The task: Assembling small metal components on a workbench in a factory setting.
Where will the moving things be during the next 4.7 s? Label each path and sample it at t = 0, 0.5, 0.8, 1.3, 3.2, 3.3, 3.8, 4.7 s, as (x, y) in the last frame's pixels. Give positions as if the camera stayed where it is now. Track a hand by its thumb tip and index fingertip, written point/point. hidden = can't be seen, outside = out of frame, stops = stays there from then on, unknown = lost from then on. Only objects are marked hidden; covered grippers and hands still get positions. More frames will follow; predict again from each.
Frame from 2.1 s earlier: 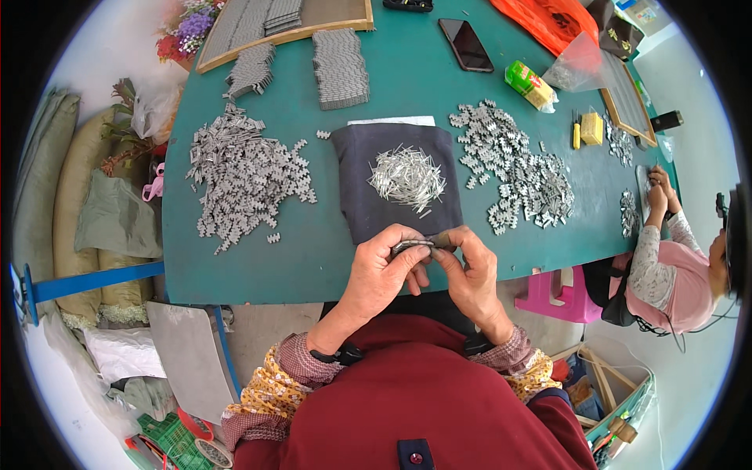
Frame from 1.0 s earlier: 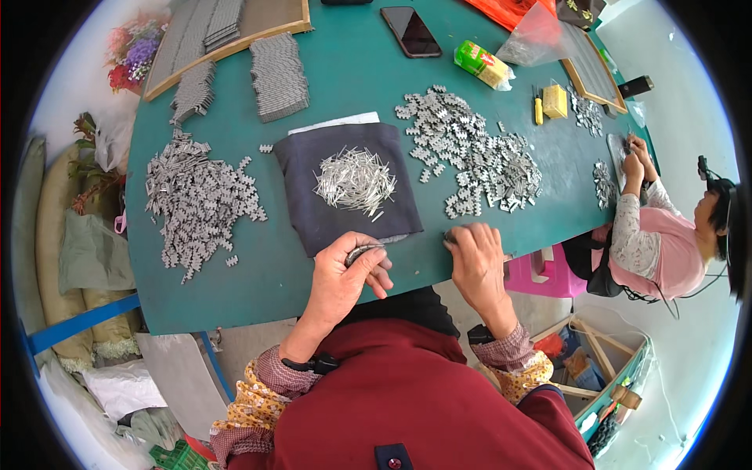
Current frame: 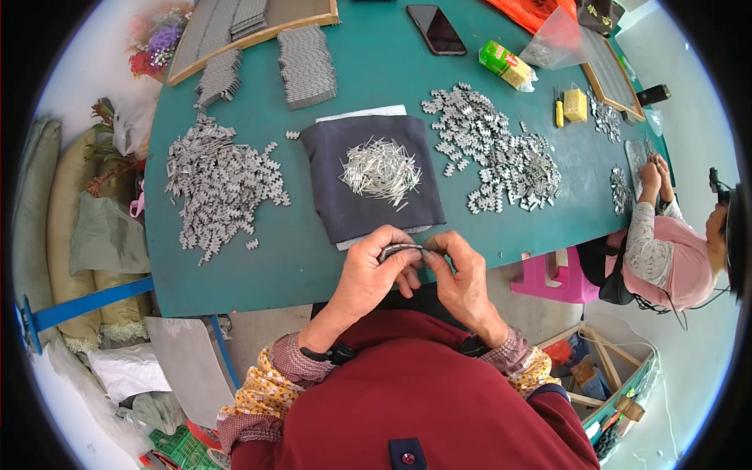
metal link watch band: (401, 248) (395, 246) (395, 244) (394, 244) (379, 240) (379, 240) (386, 246) (363, 240)
small metal link: hidden hidden (472, 205) (421, 244) (407, 238) (406, 238) hidden hidden
left hand: (414, 250)/(416, 249) (411, 249)/(415, 247) (411, 248)/(415, 245) (410, 245)/(413, 245) (395, 242)/(400, 237) (396, 242)/(400, 237) (401, 250)/(405, 245) (377, 241)/(379, 238)
right hand: (428, 253)/(431, 247) (476, 222)/(480, 215) (477, 215)/(480, 211) (428, 248)/(430, 246) (421, 247)/(415, 234) (419, 246)/(417, 233) (421, 245)/(422, 237) (406, 229)/(404, 209)

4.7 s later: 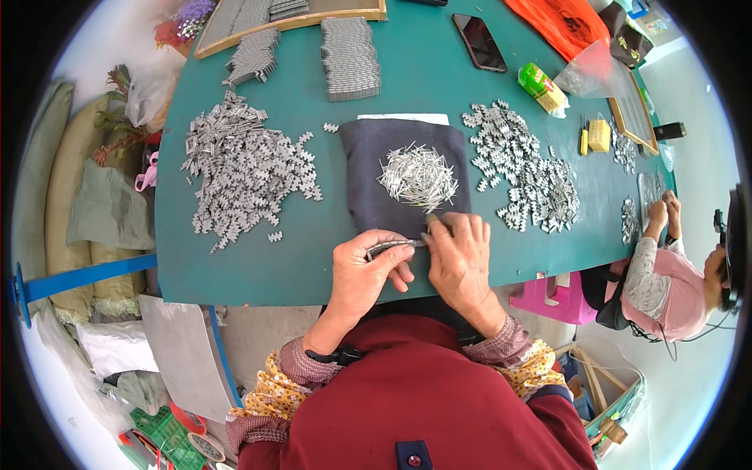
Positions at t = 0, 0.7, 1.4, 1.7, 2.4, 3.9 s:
metal link watch band: (391, 244) (362, 249) (389, 255) (389, 255) (389, 261) (392, 262)
left hand: (406, 247)/(407, 244) (380, 251)/(382, 246) (401, 257)/(404, 253) (402, 258)/(406, 252) (407, 264)/(409, 260) (409, 265)/(411, 261)
right hand: (432, 238)/(434, 218) (435, 230)/(432, 219) (419, 246)/(420, 242) (419, 247)/(420, 242) (424, 272)/(415, 253) (414, 257)/(418, 251)

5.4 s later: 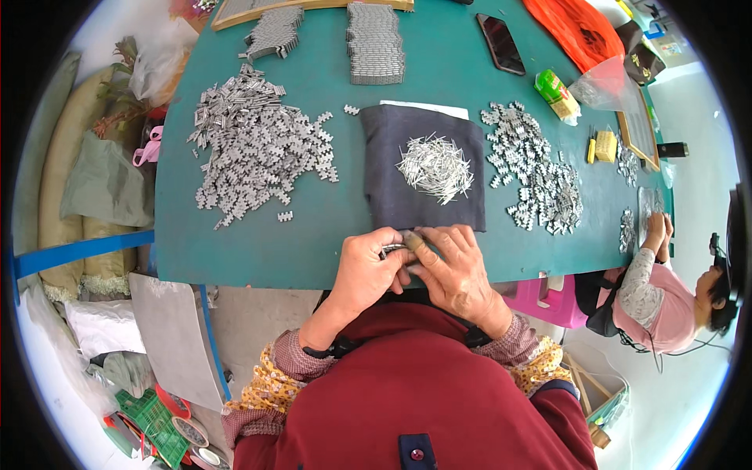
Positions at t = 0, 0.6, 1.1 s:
right hand: (415, 269)/(412, 238) (456, 210)/(456, 204) (428, 234)/(427, 228)

